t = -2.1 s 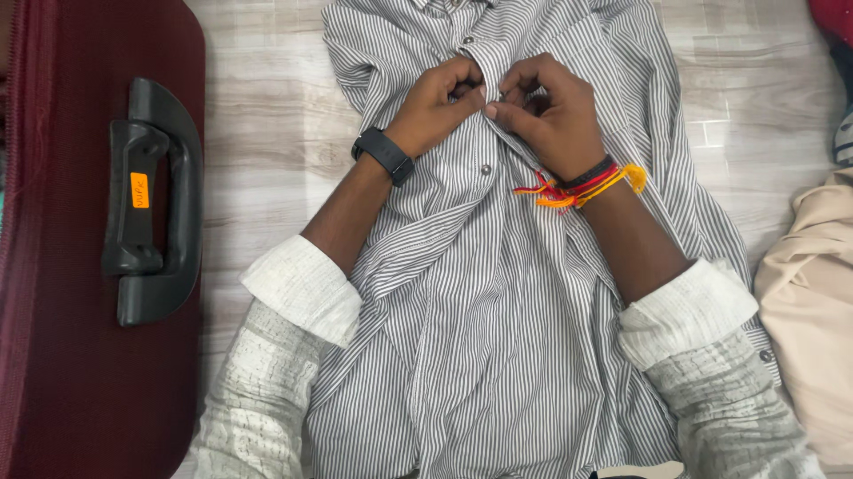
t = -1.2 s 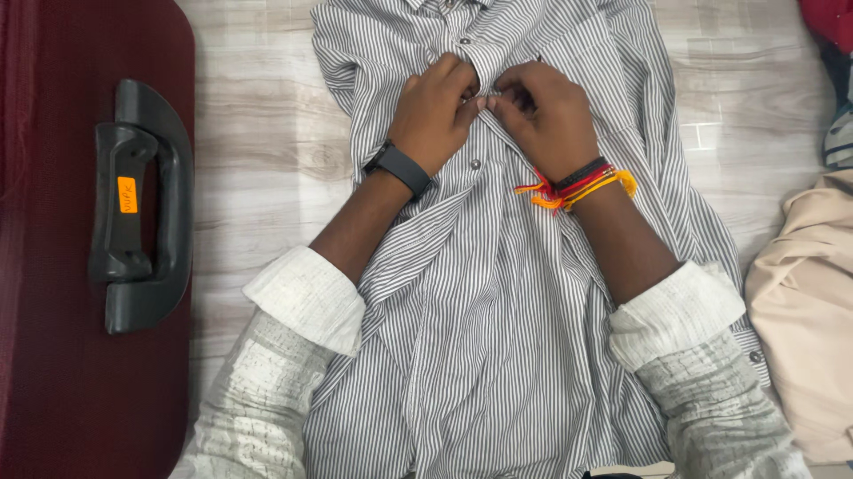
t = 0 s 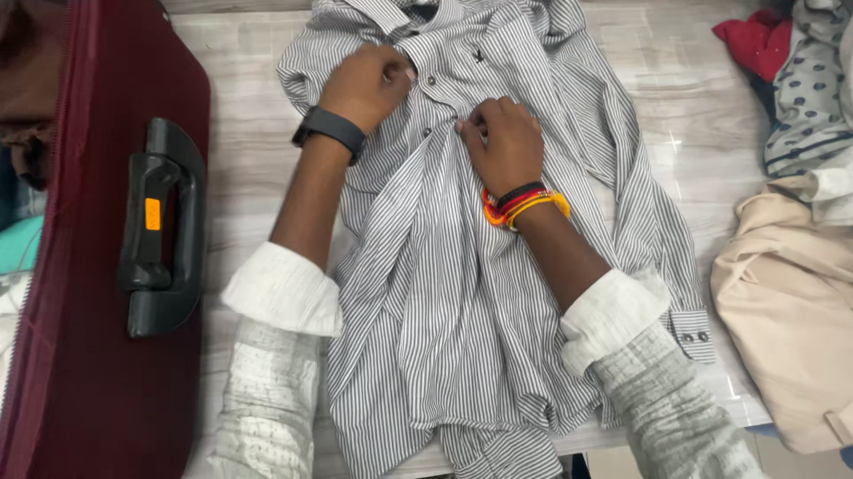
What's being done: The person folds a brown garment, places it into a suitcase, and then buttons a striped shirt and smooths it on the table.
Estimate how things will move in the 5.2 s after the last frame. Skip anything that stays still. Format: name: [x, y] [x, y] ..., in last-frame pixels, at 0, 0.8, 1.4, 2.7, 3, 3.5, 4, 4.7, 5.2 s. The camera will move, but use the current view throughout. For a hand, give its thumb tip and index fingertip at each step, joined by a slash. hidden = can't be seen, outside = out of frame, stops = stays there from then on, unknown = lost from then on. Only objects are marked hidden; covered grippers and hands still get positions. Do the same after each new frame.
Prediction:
grey and white striped shirt: [460, 206] [480, 208] [485, 210] [473, 212] [475, 213] [475, 213] [478, 212] [476, 212] [451, 184]
left hand: [404, 76]/[392, 73] [453, 141]/[442, 130] [452, 149]/[440, 143] [459, 125]/[459, 89] [461, 127]/[460, 75] [466, 121]/[454, 49] [471, 120]/[457, 48] [469, 120]/[460, 49] [429, 65]/[422, 70]
right hand: [458, 129]/[475, 127] [520, 104]/[513, 105] [505, 125]/[508, 119] [475, 127]/[480, 117] [475, 129]/[477, 118] [480, 127]/[481, 115] [477, 131]/[487, 121] [487, 120]/[482, 115] [459, 167]/[472, 145]

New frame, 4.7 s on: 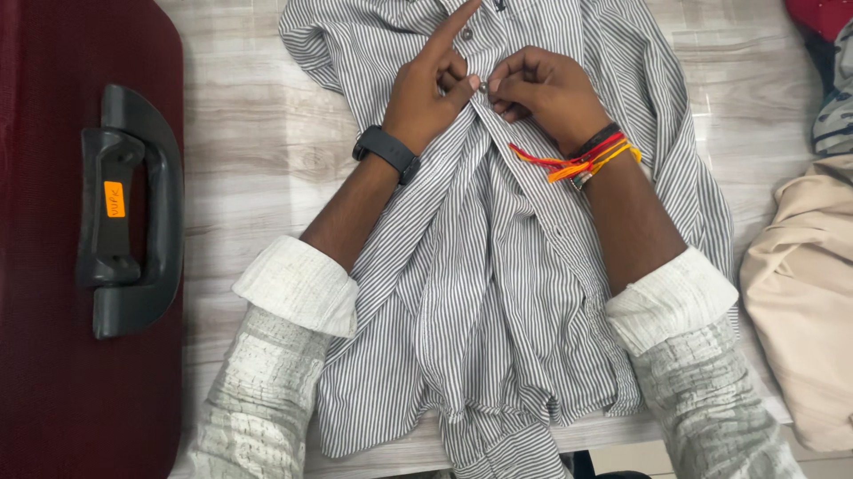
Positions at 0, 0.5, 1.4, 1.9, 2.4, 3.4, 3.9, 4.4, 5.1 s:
grey and white striped shirt: [482, 186] [456, 156] [461, 165] [460, 168] [460, 158] [477, 157] [483, 160] [481, 165] [476, 169]
left hand: [476, 85]/[467, 3] [432, 23]/[424, 30] [463, 307]/[464, 260] [330, 278]/[345, 241] [485, 276]/[479, 265] [476, 133]/[463, 126] [477, 129]/[471, 127] [473, 128]/[469, 121] [471, 123]/[472, 118]
right hand: [497, 84]/[491, 79] [465, 137]/[480, 112] [484, 125]/[494, 119] [481, 126]/[491, 120] [482, 124]/[493, 118] [492, 137]/[492, 120] [497, 140]/[498, 126] [496, 131]/[500, 117] [476, 142]/[494, 127]

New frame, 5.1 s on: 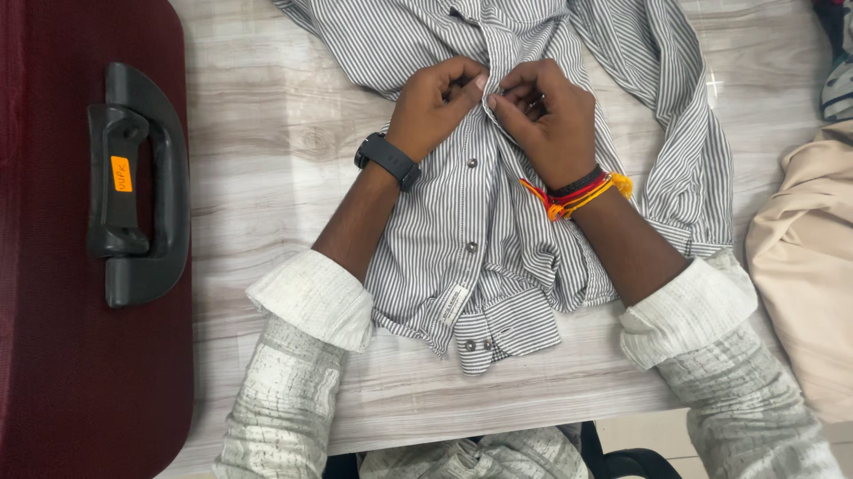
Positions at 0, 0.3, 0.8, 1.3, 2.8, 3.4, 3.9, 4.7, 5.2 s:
grey and white striped shirt: [490, 130] [489, 131] [475, 109] [460, 103] [496, 126] [502, 128] [517, 138] [510, 138] [504, 130]
left hand: [485, 84]/[486, 79] [487, 88]/[486, 85] [470, 53]/[461, 51] [428, 47]/[416, 48] [495, 101]/[489, 99] [498, 105]/[489, 102] [507, 119]/[511, 110] [512, 107]/[501, 100] [499, 97]/[493, 103]
right hand: [492, 100]/[511, 83] [495, 101]/[507, 86] [489, 112]/[503, 78] [494, 127]/[491, 112] [508, 106]/[529, 71] [525, 102]/[532, 64] [528, 128]/[536, 80] [516, 110]/[541, 81] [517, 115]/[530, 79]

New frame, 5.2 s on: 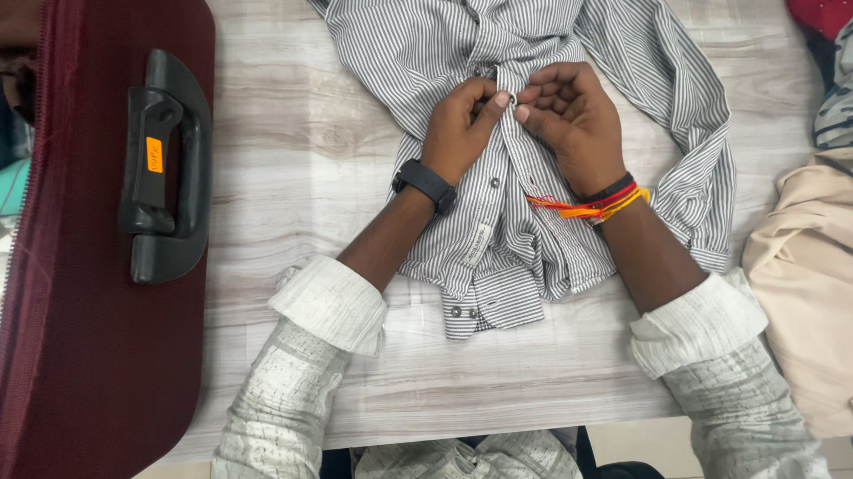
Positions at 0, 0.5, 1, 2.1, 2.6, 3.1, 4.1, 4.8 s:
grey and white striped shirt: [509, 130] [511, 128] [517, 90] [513, 125] [511, 132] [489, 89] [480, 90] [514, 114]
left hand: [506, 98]/[500, 103] [510, 103]/[506, 106] [514, 111]/[506, 109] [512, 115]/[498, 116] [510, 111]/[506, 111] [458, 48]/[450, 47] [449, 146]/[435, 144] [512, 94]/[506, 90]
right hand: [523, 115]/[538, 82] [526, 113]/[528, 89] [522, 111]/[533, 92] [531, 111]/[524, 99] [521, 111]/[523, 98] [468, 151]/[491, 131] [488, 140]/[499, 133] [536, 98]/[537, 91]

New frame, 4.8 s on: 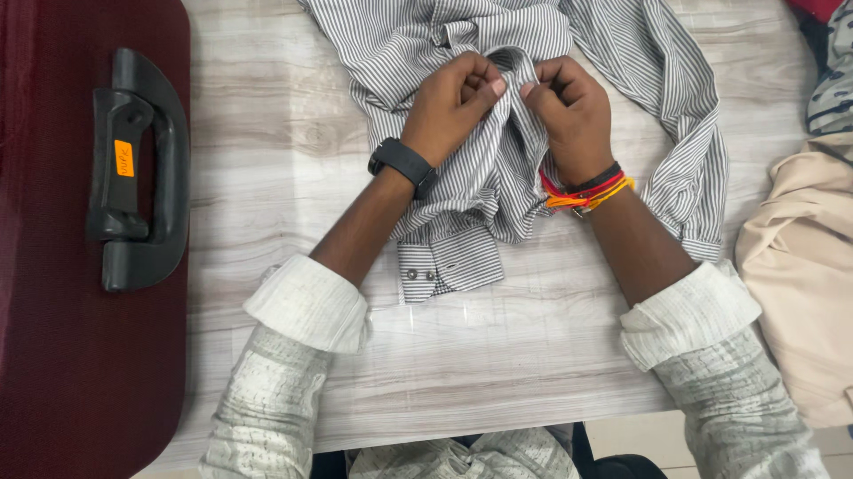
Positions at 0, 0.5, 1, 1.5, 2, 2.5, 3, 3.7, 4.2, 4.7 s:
grey and white striped shirt: [507, 106] [503, 117] [502, 117] [484, 130] [495, 124] [500, 117] [469, 108] [474, 193] [489, 195] [522, 156]
left hand: [505, 86]/[498, 82] [501, 92]/[498, 90] [496, 86]/[493, 86] [497, 91]/[491, 89] [494, 95]/[482, 23] [501, 92]/[477, 17] [315, 5]/[309, 0] [389, 18]/outside [451, 84]/[443, 59] [365, 10]/[321, 17]
right hand: [529, 89]/[529, 82] [514, 100]/[516, 89] [521, 92]/[514, 85] [495, 114]/[507, 88] [502, 102]/[509, 93] [527, 96]/[523, 91] [492, 149]/[498, 114] [487, 141]/[473, 106] [505, 115]/[491, 85] [653, 35]/[684, 14]

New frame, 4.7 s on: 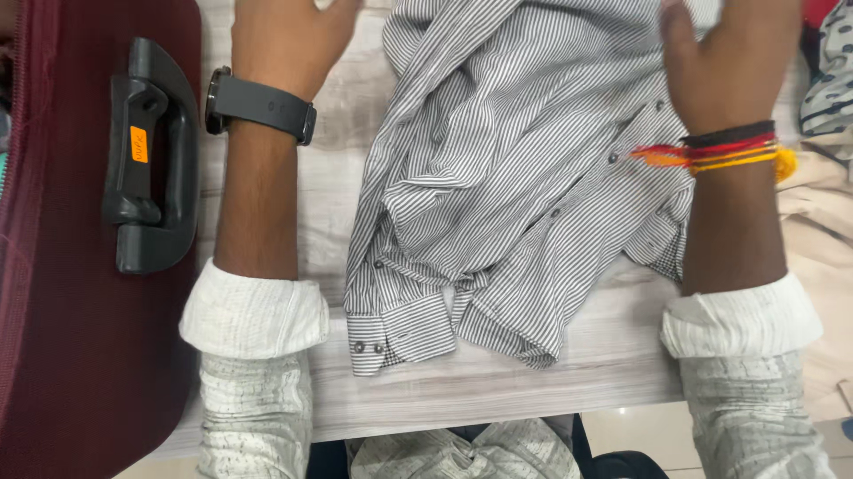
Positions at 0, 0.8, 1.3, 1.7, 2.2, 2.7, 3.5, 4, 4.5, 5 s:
grey and white striped shirt: [533, 146] [637, 120] [658, 126] [657, 125] [649, 127] [648, 127] [644, 126] [643, 124] [643, 127] [631, 126]
left hand: outside/[331, 3] outside [485, 93]/[474, 42] [503, 90]/[481, 62] [485, 55]/[477, 39] [489, 82]/[479, 57] [495, 83]/[483, 53] [504, 88]/[493, 50] [495, 87]/[476, 68] [485, 83]/[462, 51]
right hand: [672, 21]/outside [478, 144]/[463, 98] [564, 48]/[560, 7] [575, 40]/[574, 1] [502, 106]/[523, 59] [510, 101]/[518, 79] [531, 72]/[527, 60] [521, 78]/[535, 44] [504, 94]/[529, 51] [503, 87]/[525, 50]

